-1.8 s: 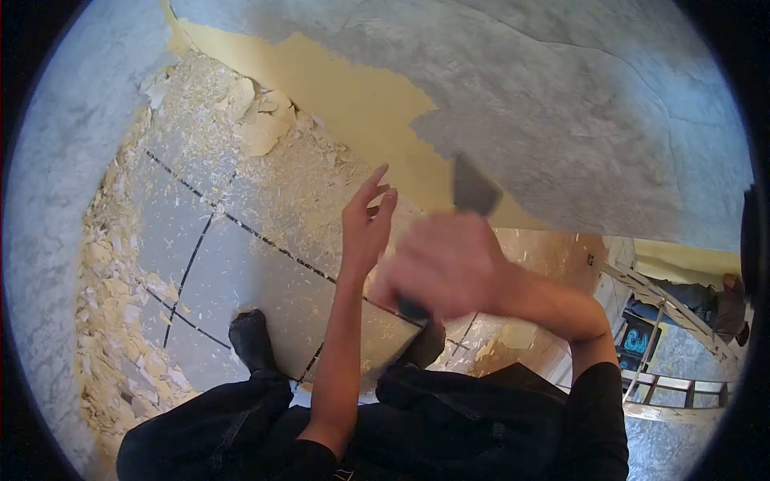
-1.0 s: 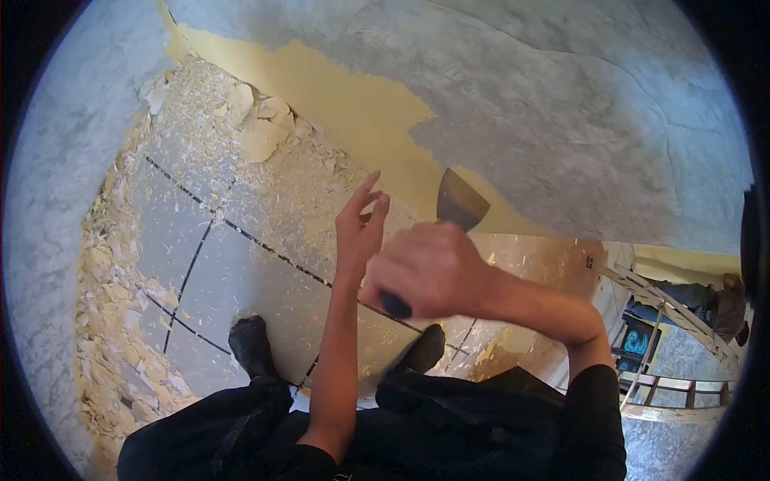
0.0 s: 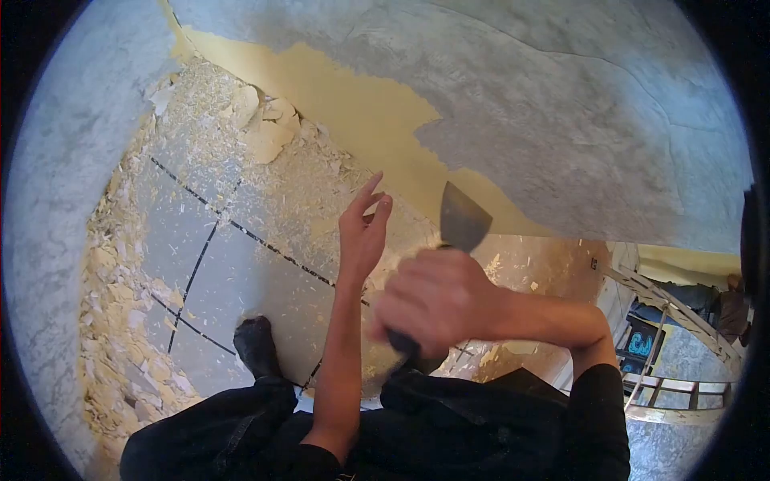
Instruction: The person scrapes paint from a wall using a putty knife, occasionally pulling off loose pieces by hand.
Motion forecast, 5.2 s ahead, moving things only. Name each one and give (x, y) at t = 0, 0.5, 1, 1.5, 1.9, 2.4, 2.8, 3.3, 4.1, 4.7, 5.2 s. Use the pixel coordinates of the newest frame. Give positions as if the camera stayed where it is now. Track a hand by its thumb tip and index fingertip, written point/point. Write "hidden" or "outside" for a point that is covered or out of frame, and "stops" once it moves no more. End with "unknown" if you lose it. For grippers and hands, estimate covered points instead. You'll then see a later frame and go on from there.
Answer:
putty knife with black and yellow handle: (454, 247) (460, 244) (462, 252) (459, 254) (454, 235) (452, 235) (465, 221) (468, 225) (463, 228) (457, 238) (460, 252)
right hand: (393, 313)/(402, 312) (392, 304)/(399, 301) (392, 320)/(404, 322) (391, 320)/(395, 322) (386, 295)/(388, 289) (386, 294)/(401, 292) (386, 293)/(399, 289) (399, 293)/(402, 293) (390, 279)/(401, 284) (382, 291)/(395, 295) (390, 311)/(397, 312)

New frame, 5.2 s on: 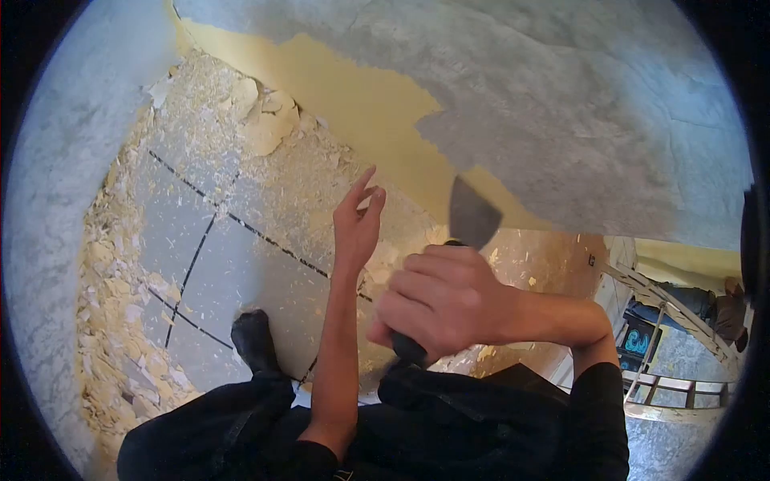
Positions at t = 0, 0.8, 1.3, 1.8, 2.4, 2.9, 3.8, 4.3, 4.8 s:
putty knife with black and yellow handle: (461, 243) (481, 227) (437, 232) (421, 256) (460, 273) (485, 280) (528, 283) (516, 279) (560, 301)
left hand: (379, 195)/(369, 171) (382, 196)/(373, 172) (393, 194)/(384, 172) (387, 237)/(398, 221) (403, 220)/(395, 209) (478, 257)/(478, 236) unknown
right hand: (390, 303)/(398, 304) (400, 281)/(412, 283) (370, 283)/(377, 276) (385, 271)/(402, 272) (472, 330)/(461, 310) (480, 311)/(463, 294) (544, 280)/(520, 300) (524, 297)/(509, 297) (594, 361)/(589, 338)

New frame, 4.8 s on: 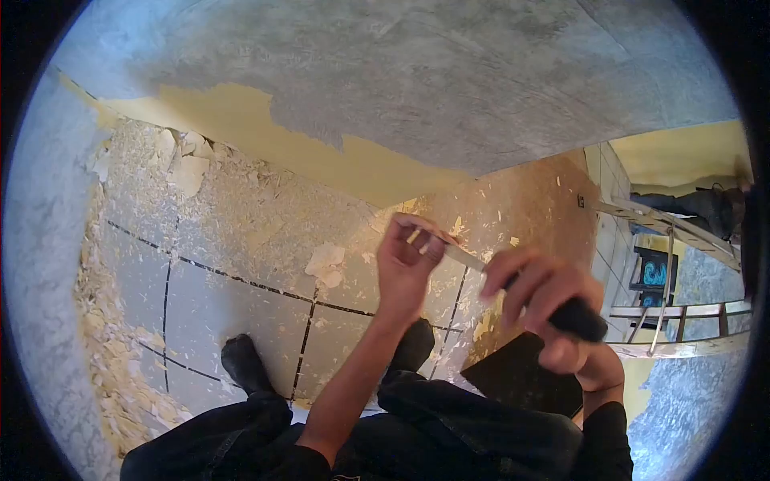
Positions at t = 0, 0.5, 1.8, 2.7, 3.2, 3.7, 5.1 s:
putty knife with black and yellow handle: (491, 271) (562, 246) (529, 239) (490, 235) (248, 194) (226, 201) (184, 267)
left hand: (444, 238)/(430, 231) (539, 284)/(531, 222) (534, 305)/(534, 224) (520, 307)/(495, 226) (177, 170)/(177, 162) (158, 144)/(154, 135) (141, 254)/(139, 246)
right hand: (540, 364)/(535, 322) (636, 353)/(617, 325) (546, 338)/(552, 321) (479, 337)/(502, 320) (330, 317)/(286, 200) (230, 216)/(235, 185) (192, 271)/(204, 269)

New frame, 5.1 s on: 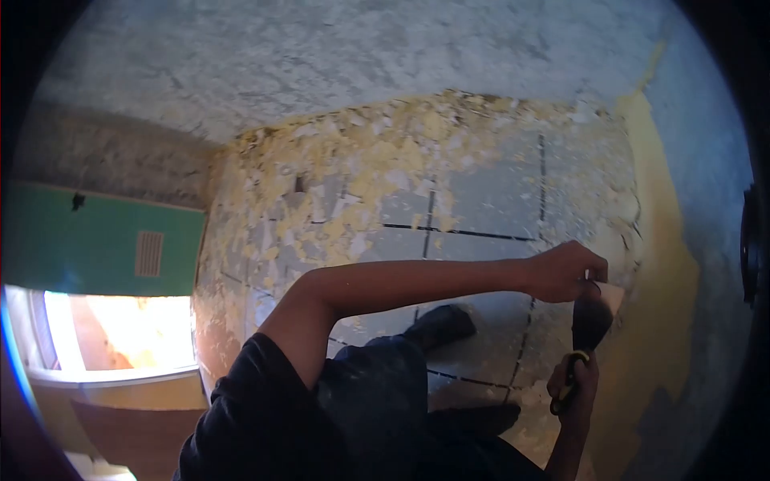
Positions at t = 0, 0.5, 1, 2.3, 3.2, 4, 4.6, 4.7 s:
putty knife with black and yellow handle: (584, 348) (575, 394) (573, 385) (601, 389) (611, 405) (615, 449) (621, 458) (631, 446)
left hand: (593, 297)/(595, 284) (598, 348)/(604, 336) (596, 339)/(600, 327) (619, 351)/(629, 339) (627, 371)/(656, 353) (605, 449)/(648, 431) (610, 455)/(650, 439) (619, 449)/(660, 427)
right hand: (582, 359)/(573, 349) (565, 399)/(567, 374) (561, 392)/(562, 367) (609, 393)/(583, 407) (606, 413)/(609, 394) (609, 457)/(618, 436) (613, 464)/(617, 445) (625, 453)/(632, 435)

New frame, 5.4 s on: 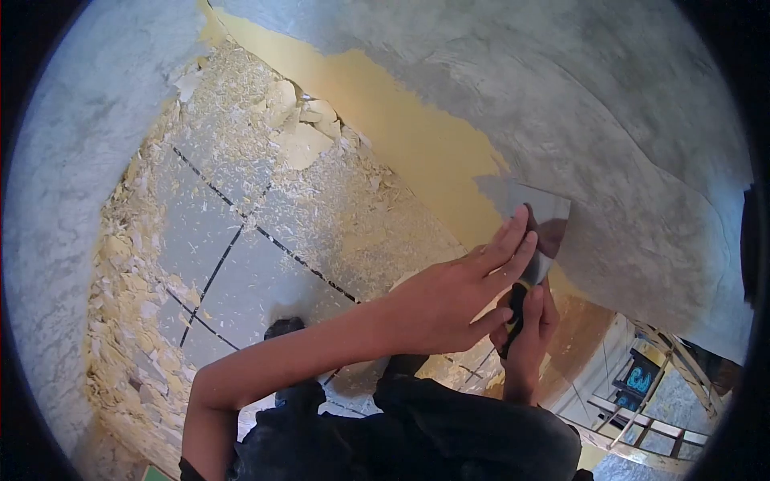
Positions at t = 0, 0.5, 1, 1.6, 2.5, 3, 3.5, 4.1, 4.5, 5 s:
putty knife with black and yellow handle: (527, 279) (528, 267) (523, 257) (518, 274) (515, 258) (509, 246) (505, 241) (503, 248) (508, 248) (501, 260)
left hand: (503, 313)/(535, 234) (501, 305)/(527, 226) (508, 300)/(529, 217) (512, 294)/(524, 226) (513, 268)/(515, 205) (509, 259)/(509, 195) (515, 259)/(506, 187) (517, 267)/(504, 189) (519, 273)/(506, 189) (508, 282)/(499, 198)
right hand: (536, 277)/(524, 248) (539, 270)/(521, 244) (537, 272)/(524, 241) (525, 279)/(509, 245) (524, 269)/(505, 240) (521, 260)/(501, 234) (520, 259)/(503, 232) (514, 264)/(499, 234) (521, 257)/(504, 232) (515, 257)/(496, 230)

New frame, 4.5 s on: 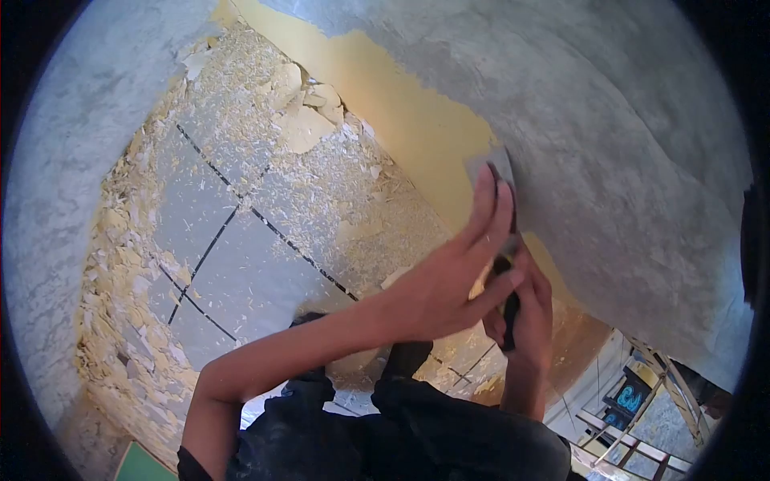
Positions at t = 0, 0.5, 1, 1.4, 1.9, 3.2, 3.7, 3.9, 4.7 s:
putty knife with black and yellow handle: (505, 248) (497, 260) (495, 268) (489, 258) (498, 267) (485, 236) (492, 245) (504, 266) (489, 245)
left hand: (514, 275)/(506, 183) (502, 285)/(499, 192) (502, 292)/(496, 204) (497, 288)/(488, 196) (501, 298)/(499, 203) (503, 282)/(489, 179) (508, 284)/(495, 180) (509, 294)/(500, 182) (508, 285)/(488, 181)
right hand: (519, 259)/(503, 231) (512, 258)/(495, 228) (509, 275)/(493, 247) (507, 261)/(490, 233) (513, 268)/(497, 242) (509, 249)/(487, 223) (519, 254)/(493, 226) (527, 264)/(497, 244) (511, 249)/(484, 226)

